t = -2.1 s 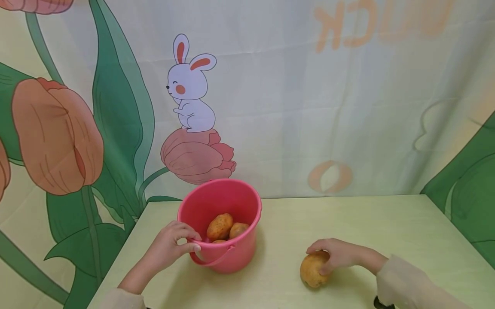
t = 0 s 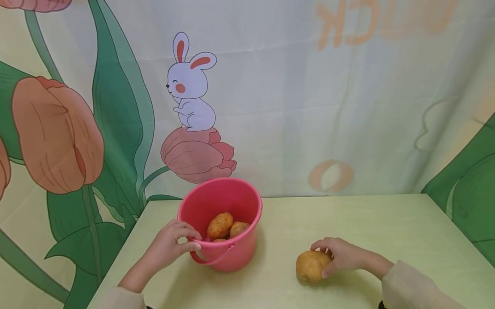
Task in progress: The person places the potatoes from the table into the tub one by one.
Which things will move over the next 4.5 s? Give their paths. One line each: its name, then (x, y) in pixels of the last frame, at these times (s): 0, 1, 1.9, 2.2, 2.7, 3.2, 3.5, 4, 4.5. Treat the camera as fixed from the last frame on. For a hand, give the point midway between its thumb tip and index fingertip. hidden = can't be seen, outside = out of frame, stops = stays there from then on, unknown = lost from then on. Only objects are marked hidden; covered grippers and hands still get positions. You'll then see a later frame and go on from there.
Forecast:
large yellow potato: (312, 266) (311, 251) (307, 237) (305, 231) (301, 228) (297, 223) (294, 221) (285, 215) (272, 210)
right hand: (311, 254) (310, 240) (306, 228) (304, 223) (301, 220) (296, 216) (293, 214) (284, 207) (273, 203)

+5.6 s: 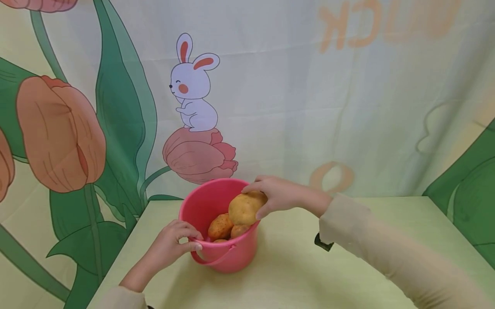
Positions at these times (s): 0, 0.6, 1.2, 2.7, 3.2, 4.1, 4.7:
large yellow potato: (246, 209) (240, 211) (232, 217) (221, 229) (221, 231) (226, 236) (226, 236)
right hand: (249, 202) (242, 203) (235, 210) (224, 223) (224, 225) (227, 223) (229, 221)

